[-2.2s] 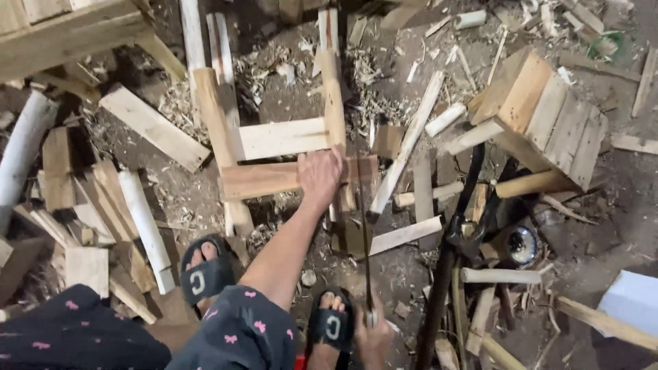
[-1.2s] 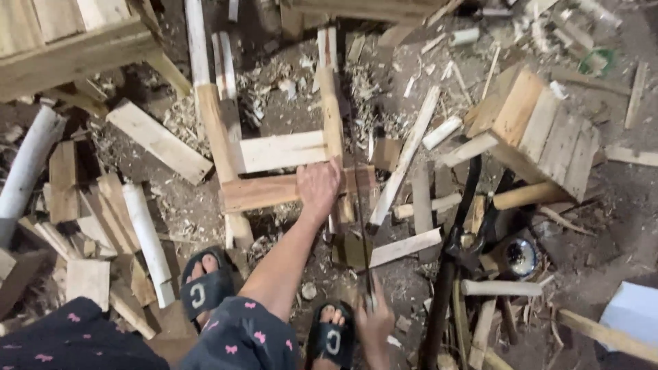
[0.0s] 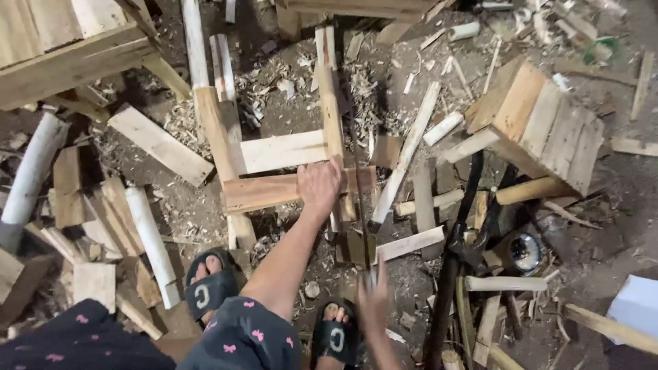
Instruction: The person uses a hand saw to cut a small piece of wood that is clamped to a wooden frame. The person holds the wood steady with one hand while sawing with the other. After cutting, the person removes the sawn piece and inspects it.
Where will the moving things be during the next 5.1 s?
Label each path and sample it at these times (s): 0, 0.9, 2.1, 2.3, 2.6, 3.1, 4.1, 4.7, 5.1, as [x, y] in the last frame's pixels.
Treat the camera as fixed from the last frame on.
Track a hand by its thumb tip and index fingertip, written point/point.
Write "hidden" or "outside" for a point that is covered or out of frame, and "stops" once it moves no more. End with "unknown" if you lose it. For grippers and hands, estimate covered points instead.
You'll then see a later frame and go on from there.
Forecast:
hand saw: [363, 216] [365, 239] [374, 237] [367, 243] [366, 244] [365, 231] [370, 246] stops
left hand: [335, 163]/[328, 182] [336, 165]/[330, 180] [340, 161]/[331, 184] [337, 167]/[330, 183] [336, 170]/[329, 169] [337, 172]/[336, 175] [335, 156]/[331, 181] stops
right hand: [359, 275]/[381, 255] [359, 304]/[380, 284] [381, 314]/[391, 297] [371, 323]/[387, 299] [361, 310]/[374, 288] [359, 285]/[375, 268] [372, 318]/[379, 303] [375, 325]/[386, 310] [375, 326]/[391, 317]

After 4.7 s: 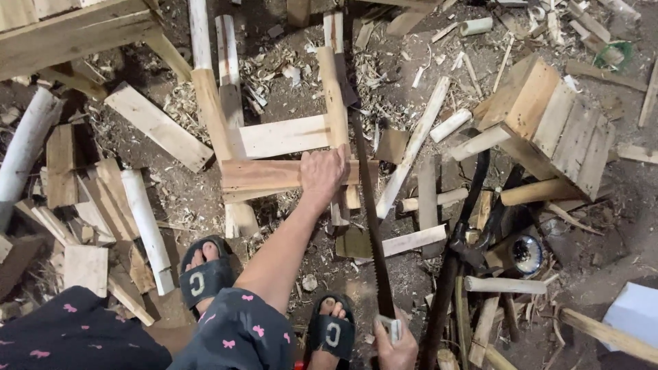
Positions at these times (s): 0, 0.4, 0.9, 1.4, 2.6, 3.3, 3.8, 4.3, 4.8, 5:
hand saw: [375, 242] [375, 243] [384, 223] [373, 209] [362, 194] [358, 183] [361, 180] [360, 184] [362, 229] [359, 194]
left hand: [344, 148]/[335, 175] [344, 149]/[335, 175] [344, 152]/[334, 162] [339, 148]/[331, 175] [338, 154]/[335, 177] [340, 159]/[332, 168] [340, 155]/[333, 173] [344, 160]/[334, 162] [334, 160]/[328, 175] [335, 159]/[327, 173]
right hand: [372, 323]/[385, 308] [373, 324]/[389, 316] [373, 302]/[386, 293] [367, 282]/[379, 267] [356, 251]/[370, 229] [354, 240]/[368, 218] [353, 240]/[369, 220] [352, 246]/[370, 224] [353, 296]/[369, 275] [353, 261]/[369, 238]

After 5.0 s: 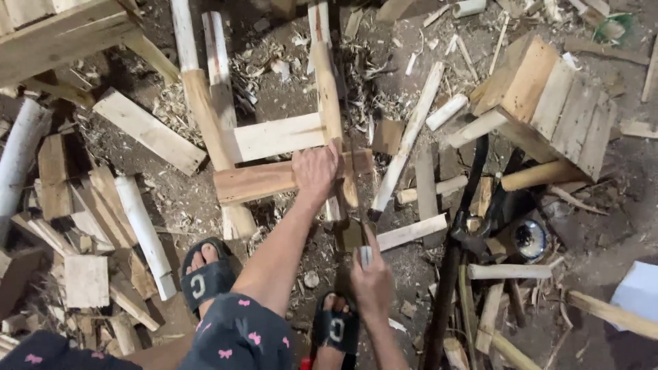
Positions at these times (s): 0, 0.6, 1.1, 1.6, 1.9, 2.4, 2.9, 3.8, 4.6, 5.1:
hand saw: [357, 190] [360, 199] [360, 186] [359, 191] [359, 203] [357, 193] [357, 201] [352, 196] [346, 188] [327, 193]
reddish-brown wooden plank: [292, 176] [291, 170] [289, 165] [291, 165] [290, 167] [293, 169] [292, 171] [285, 172] [278, 174] [259, 178]
wooden frame with round legs and cross slats: [278, 137] [278, 137] [278, 137] [278, 137] [278, 137] [278, 137] [278, 137] [278, 137] [270, 139] [253, 144]
left hand: [331, 156]/[324, 170] [344, 176]/[337, 147] [335, 177]/[336, 141] [331, 148]/[325, 151] [334, 149]/[327, 151] [338, 146]/[331, 157] [330, 150]/[329, 156] [330, 147]/[324, 164] [326, 154]/[313, 161] [309, 155]/[295, 164]
right hand: [355, 258]/[370, 234] [352, 273]/[372, 251] [359, 255]/[372, 235] [353, 256]/[369, 236] [356, 265]/[369, 243] [358, 259]/[369, 235] [355, 265]/[366, 240] [350, 258]/[364, 235] [345, 253]/[361, 231] [330, 259]/[340, 237]

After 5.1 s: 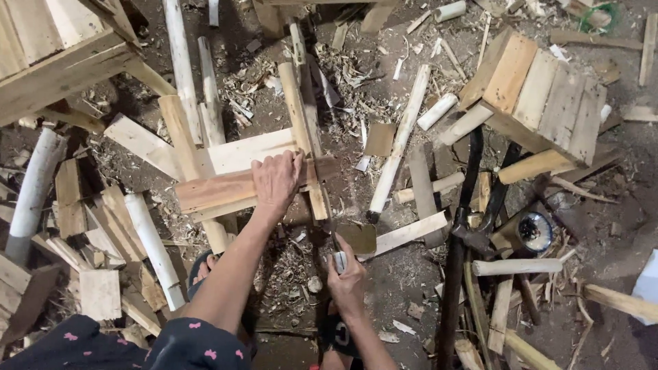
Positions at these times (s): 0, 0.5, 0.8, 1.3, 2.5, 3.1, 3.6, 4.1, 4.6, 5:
hand saw: [324, 195] [347, 198] [358, 194] [365, 201] [397, 190] [395, 209] stops
reddish-brown wooden plank: [255, 183] [280, 182] [292, 179] [299, 180] [271, 180] [391, 286] outside [321, 338] [270, 251] [289, 230]
small reddish wood offcut: hidden hidden hidden hidden [358, 190] [460, 297] outside hidden hidden hidden
wooden frame with round legs and cross slats: [250, 152] [275, 150] stops
left hand: [302, 158]/[289, 168] [327, 150]/[320, 162] [336, 150]/[326, 158] [340, 161]/[335, 170] [337, 189]/[317, 175] [428, 306]/[393, 284] outside [351, 315]/[346, 267] [243, 199]/[246, 189] [233, 189]/[247, 173]
right hand: [329, 258]/[337, 237] [346, 258]/[357, 238] [354, 257]/[368, 238] [357, 265]/[370, 246] [378, 246]/[414, 218] [436, 305]/[446, 324] outside [441, 309]/[447, 284] [446, 269]/[460, 264] [452, 267]/[473, 254]

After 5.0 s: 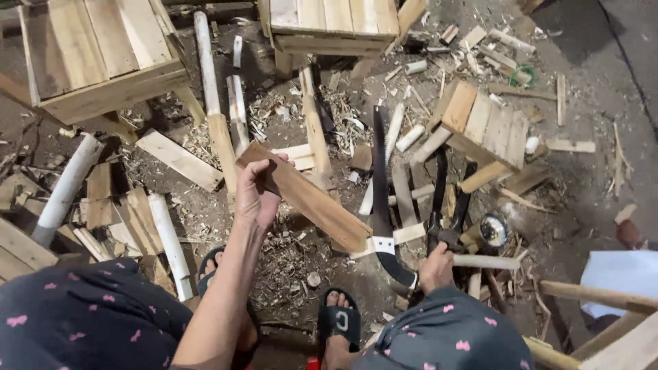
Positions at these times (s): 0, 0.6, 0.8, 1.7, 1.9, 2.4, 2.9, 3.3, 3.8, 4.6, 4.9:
reddish-brown wooden plank: [304, 197] [278, 169] [262, 170] [293, 222] [295, 236] [289, 250] [282, 218] [288, 229] [343, 259] [301, 263] [284, 252]
long-handled curved billhook: [435, 234] [440, 236] [497, 231] [489, 281] [432, 280] [434, 254] [412, 241] [390, 249] [406, 238] [405, 252] [370, 268]
left hand: [266, 163]/[275, 154] [242, 150]/[237, 138] [252, 158]/[240, 147] [263, 214]/[271, 209] [285, 231]/[278, 208] [297, 269]/[289, 191] [285, 237]/[286, 205] [293, 235]/[291, 217] [332, 288]/[325, 281] [310, 241]/[302, 238] [301, 233]/[296, 255]
right hand: [428, 259]/[445, 247] [463, 325]/[475, 316] [505, 350]/[504, 335] outside [440, 348]/[412, 327] [447, 305]/[408, 279] [413, 266]/[391, 269] [391, 269]/[379, 274] [404, 242]/[385, 221] [407, 245]/[394, 262] [367, 264]/[355, 277]

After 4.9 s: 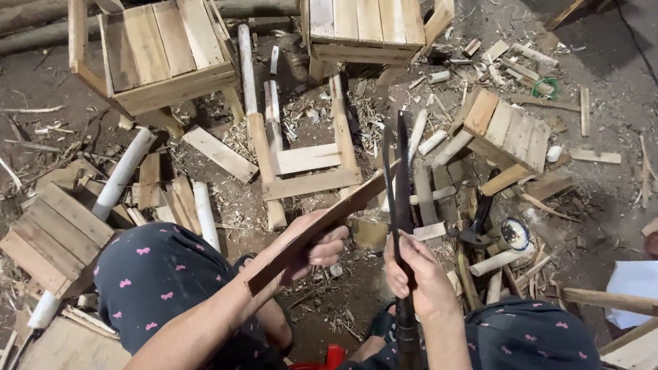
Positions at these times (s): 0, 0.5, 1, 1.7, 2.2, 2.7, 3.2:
reddish-brown wooden plank: [324, 226] [329, 224] [313, 236] [339, 240] [323, 220] stops
long-handled curved billhook: [398, 252] [323, 271] [348, 269] [365, 260] [359, 258] [350, 270] [359, 267]
left hand: [339, 211]/[335, 229] [338, 209]/[352, 209] [322, 218]/[325, 227] [329, 244]/[336, 237] [312, 223]/[326, 214] [311, 219]/[327, 209] [312, 216]/[328, 207]
right hand: [398, 241]/[386, 253] [335, 293]/[332, 309] [343, 267]/[345, 231] [349, 240]/[349, 232] [346, 238]/[340, 238] [341, 248]/[341, 252] [349, 236]/[344, 244]

